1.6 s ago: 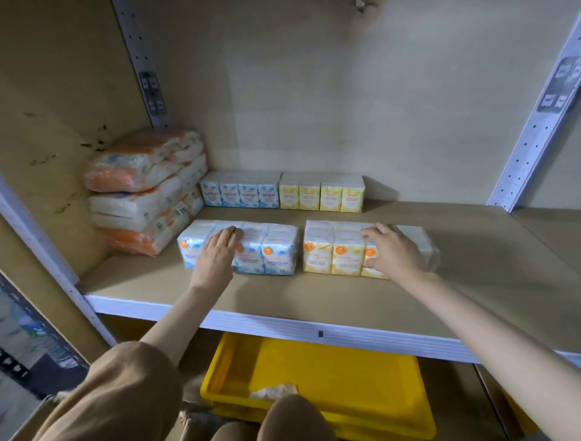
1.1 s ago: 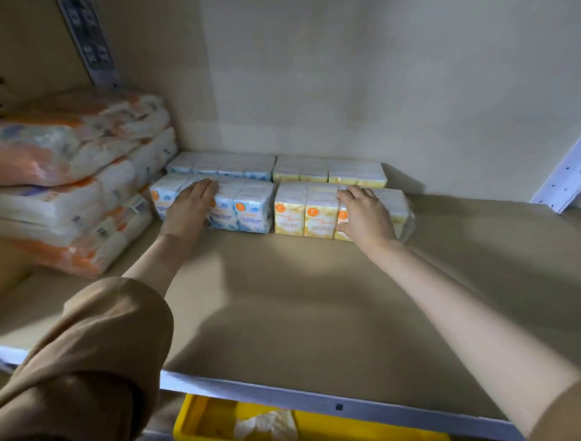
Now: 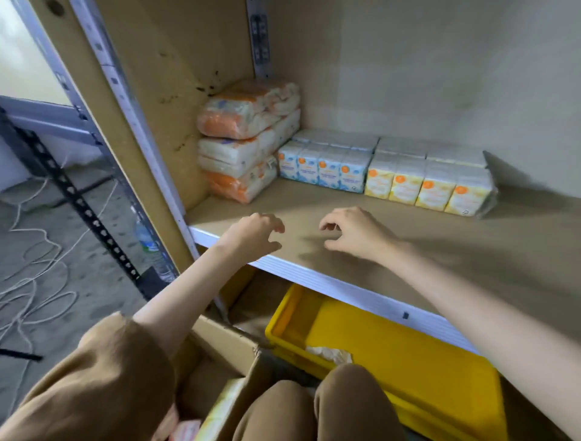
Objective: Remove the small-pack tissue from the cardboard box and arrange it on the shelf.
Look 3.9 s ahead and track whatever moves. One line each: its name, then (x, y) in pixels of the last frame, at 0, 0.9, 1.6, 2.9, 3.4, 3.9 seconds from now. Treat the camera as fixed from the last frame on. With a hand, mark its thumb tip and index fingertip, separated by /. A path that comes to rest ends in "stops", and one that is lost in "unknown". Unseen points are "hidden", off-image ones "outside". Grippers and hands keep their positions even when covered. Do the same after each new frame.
pink tissue multipack: hidden outside outside outside (77, 366) (270, 231)
yellow tissue multipack: hidden outside outside (148, 390) (213, 277) (496, 243)
left hand: (279, 243)/(281, 228) outside outside outside (92, 374)/(87, 335) (272, 240)/(272, 210)
right hand: (324, 240)/(318, 228) (189, 409)/(185, 402) (211, 439)/(200, 433) (148, 407)/(157, 376) (219, 287)/(242, 254) (454, 260)/(481, 229)

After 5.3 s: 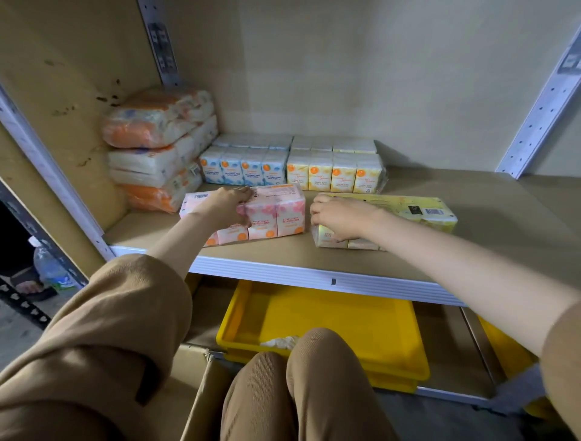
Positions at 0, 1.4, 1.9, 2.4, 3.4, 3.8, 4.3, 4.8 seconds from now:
pink tissue multipack: (243, 215) (270, 197) (272, 177) (262, 205) (242, 179) (239, 179) (241, 178) (241, 190)
yellow tissue multipack: (385, 221) (402, 184) (409, 199) (390, 212) (340, 187) (334, 185) (337, 185) (323, 197)
left hand: (249, 220)/(252, 184) (308, 175)/(306, 165) (222, 150)/(210, 145) (225, 214)/(204, 188) (240, 196)/(245, 170) (236, 200)/(241, 172) (244, 184)/(244, 165) (184, 281)/(185, 267)
right hand: (331, 230)/(311, 219) (444, 160)/(463, 155) (454, 188)/(475, 188) (432, 216)/(461, 205) (343, 193)/(343, 177) (338, 191)/(338, 178) (342, 191)/(343, 177) (210, 277)/(206, 264)

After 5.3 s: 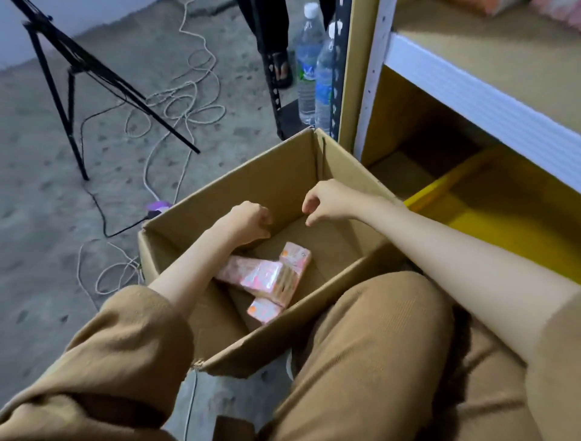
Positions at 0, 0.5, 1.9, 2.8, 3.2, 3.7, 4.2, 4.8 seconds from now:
pink tissue multipack: (256, 275) (262, 283) (247, 251) (251, 259) (257, 265) (259, 270) (261, 278) (244, 212)
pink tissue multipack: (280, 283) (280, 283) (273, 269) (312, 246) (320, 264) (322, 262) (309, 230) (336, 164)
left hand: (268, 233)/(269, 221) (246, 271)/(253, 252) (247, 249)/(240, 242) (255, 259)/(242, 249) (262, 273)/(246, 246) (271, 282)/(250, 250) (265, 279)/(260, 256) (247, 225)/(247, 199)
right hand: (304, 222)/(301, 211) (305, 241)/(300, 242) (295, 243)/(294, 234) (333, 246)/(332, 232) (319, 269)/(320, 247) (322, 273)/(312, 263) (306, 235)/(304, 228) (329, 168)/(328, 154)

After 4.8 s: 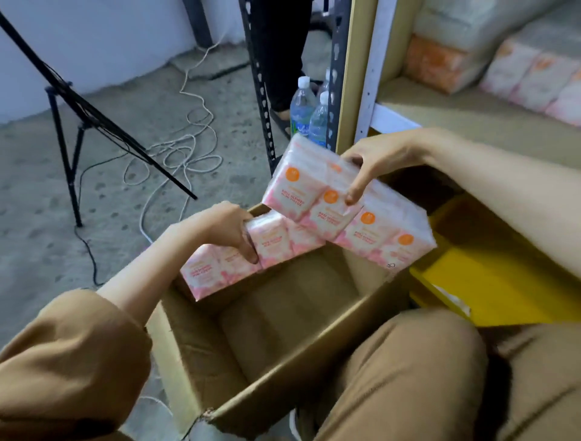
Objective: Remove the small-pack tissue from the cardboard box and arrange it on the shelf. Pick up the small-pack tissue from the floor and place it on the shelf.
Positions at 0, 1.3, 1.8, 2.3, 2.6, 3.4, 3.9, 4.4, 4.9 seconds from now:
pink tissue multipack: (254, 250) hidden (562, 101) (551, 88) (546, 87) stops
pink tissue multipack: (350, 206) outside outside outside outside stops
right hand: (341, 208)/(337, 195) outside outside outside outside outside outside outside outside

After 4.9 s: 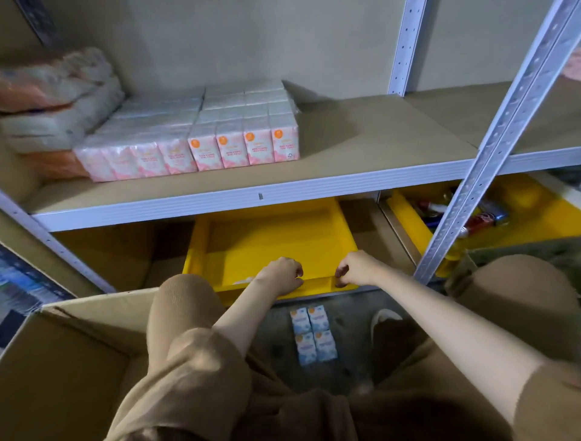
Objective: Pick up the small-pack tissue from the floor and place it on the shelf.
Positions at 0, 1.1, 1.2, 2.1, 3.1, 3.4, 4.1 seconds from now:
small blue tissue pack: (300, 320) (300, 323) (300, 324) (323, 280) (329, 152) (330, 155) (323, 136)
small blue tissue pack: (319, 317) (318, 322) (317, 323) (348, 281) (357, 154) (357, 153) (344, 135)
left hand: (303, 278)/(301, 272) (298, 326)/(292, 327) (298, 329)/(292, 328) (320, 283)/(310, 278) (325, 153)/(317, 152) (332, 159)/(327, 148) (321, 146)/(326, 137)
right hand: (335, 284)/(335, 279) (321, 327)/(325, 327) (322, 329)/(324, 327) (351, 291)/(355, 289) (361, 156)/(366, 165) (357, 164)/(357, 150) (354, 146)/(347, 135)

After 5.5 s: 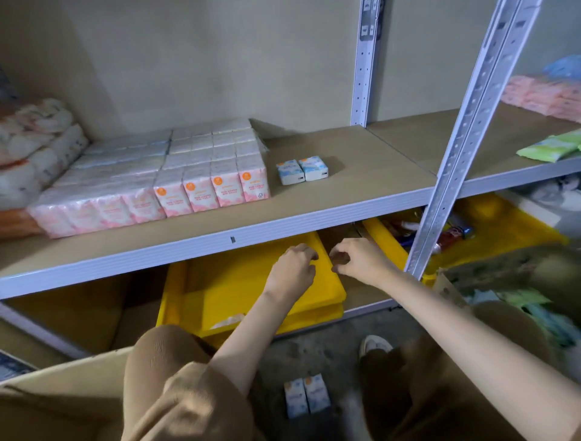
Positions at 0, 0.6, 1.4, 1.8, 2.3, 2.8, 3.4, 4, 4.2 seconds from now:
small blue tissue pack: (296, 397) (296, 397) (297, 394) (307, 341) (322, 271) (303, 192) stops
small blue tissue pack: (317, 393) (317, 393) (318, 390) (330, 339) (352, 269) (339, 190) (325, 187) stops
left hand: (311, 260)/(315, 252) (285, 376)/(282, 378) (296, 404)/(288, 405) (306, 348)/(299, 350) (322, 278)/(309, 276) (303, 198)/(294, 206) (298, 183)/(290, 185) (305, 199)/(304, 184) (304, 198)/(304, 183)
right hand: (329, 266)/(328, 252) (328, 369)/(329, 368) (321, 394)/(327, 392) (332, 343)/(339, 342) (355, 276)/(364, 279) (344, 194)/(346, 196) (326, 179)/(330, 174) (322, 192)/(318, 179) (322, 191)/(316, 179)

